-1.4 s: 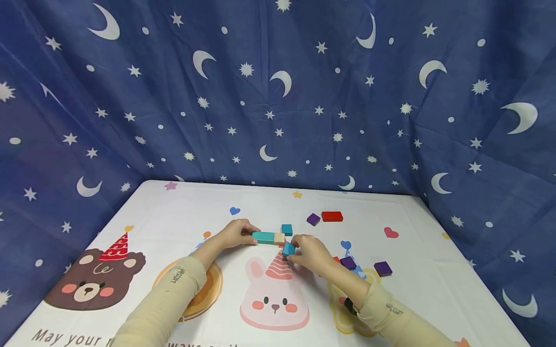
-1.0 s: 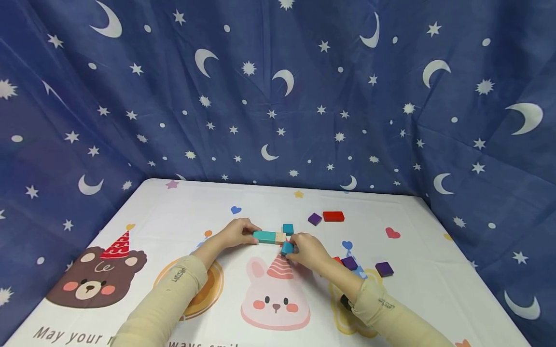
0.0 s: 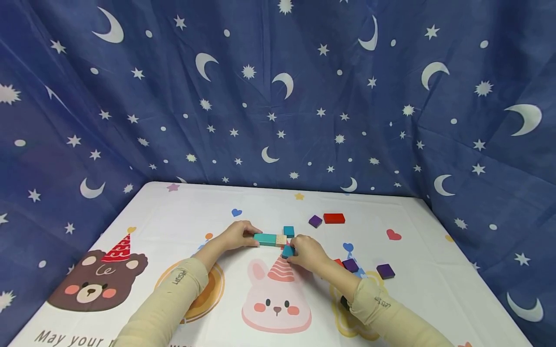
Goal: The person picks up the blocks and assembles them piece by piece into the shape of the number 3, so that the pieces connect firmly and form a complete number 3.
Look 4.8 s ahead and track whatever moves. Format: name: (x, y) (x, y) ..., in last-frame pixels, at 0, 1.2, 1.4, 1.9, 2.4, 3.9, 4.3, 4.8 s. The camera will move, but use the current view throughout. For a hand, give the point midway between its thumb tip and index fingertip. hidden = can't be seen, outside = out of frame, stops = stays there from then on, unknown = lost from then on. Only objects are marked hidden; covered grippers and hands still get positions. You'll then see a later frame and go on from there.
right hand: (287, 254) (287, 254) (287, 254) (293, 251) (300, 249) (346, 248) (365, 250) (382, 261)

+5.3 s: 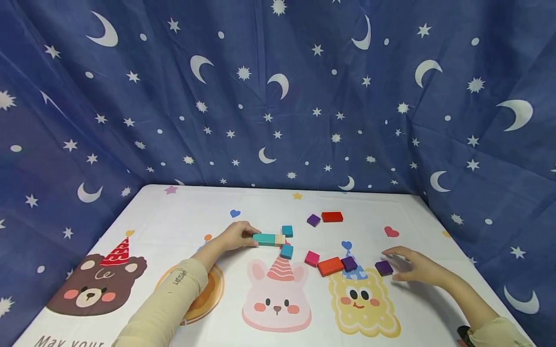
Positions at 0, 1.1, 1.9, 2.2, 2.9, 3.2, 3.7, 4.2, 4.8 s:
small purple square block: (384, 268) (383, 268) (380, 264) (380, 259) (372, 255) (367, 253) (355, 248) (341, 244) (322, 250)
right hand: (387, 266) (384, 272) (382, 268) (381, 263) (373, 259) (367, 256) (356, 250) (341, 247) (318, 250)

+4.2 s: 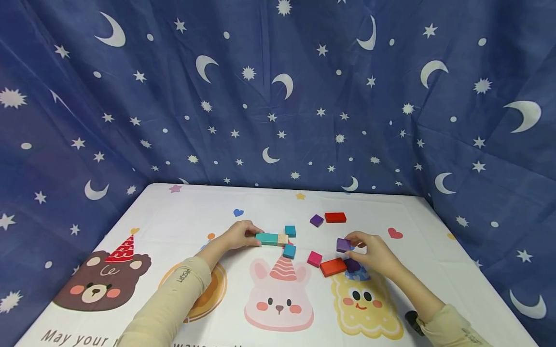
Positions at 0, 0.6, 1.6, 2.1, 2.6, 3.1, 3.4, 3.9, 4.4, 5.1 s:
small purple square block: (344, 245) (325, 250) (303, 248) (292, 258) (287, 261) stops
right hand: (344, 247) (321, 250) (304, 251) (293, 263) (288, 266) (288, 268) (290, 269) stops

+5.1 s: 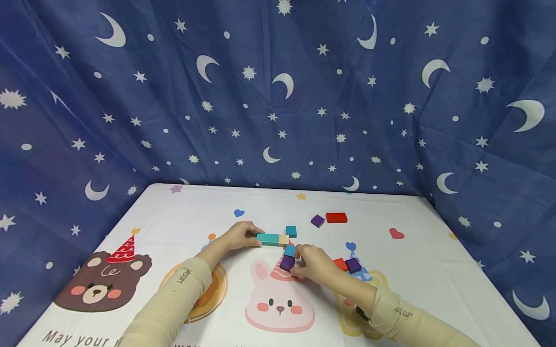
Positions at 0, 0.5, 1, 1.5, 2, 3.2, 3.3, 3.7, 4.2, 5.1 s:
right hand: (293, 266) (302, 260) (310, 255) (337, 256) (348, 258) (345, 266) (344, 266) (338, 267) stops

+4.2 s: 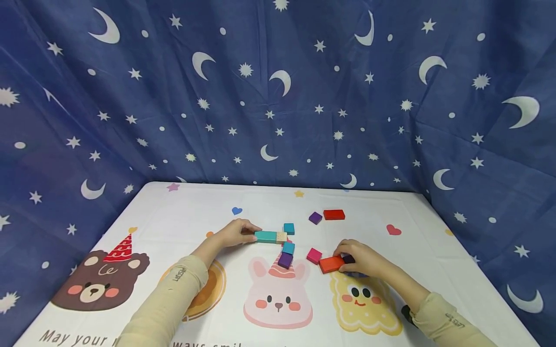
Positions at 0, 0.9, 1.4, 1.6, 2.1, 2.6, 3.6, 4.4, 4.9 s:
red rectangular block: (332, 264) (332, 262) (328, 261) (327, 261) (320, 258) (310, 256) (287, 260) (269, 260) (265, 260)
right hand: (336, 265) (335, 264) (332, 263) (331, 262) (324, 260) (314, 258) (291, 262) (273, 261) (268, 262)

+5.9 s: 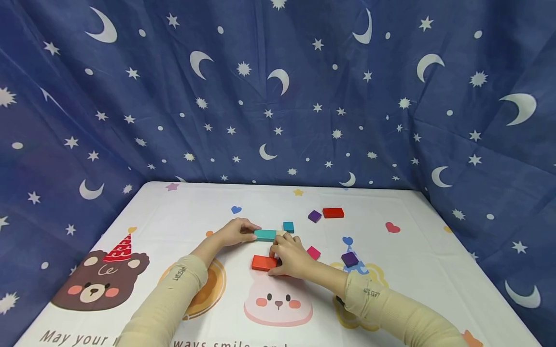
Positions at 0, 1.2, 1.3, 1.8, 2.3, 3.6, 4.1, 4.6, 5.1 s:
right hand: (268, 267) (268, 268) (268, 269) (269, 269) (277, 248) (289, 246) (297, 246) (306, 245) (322, 246)

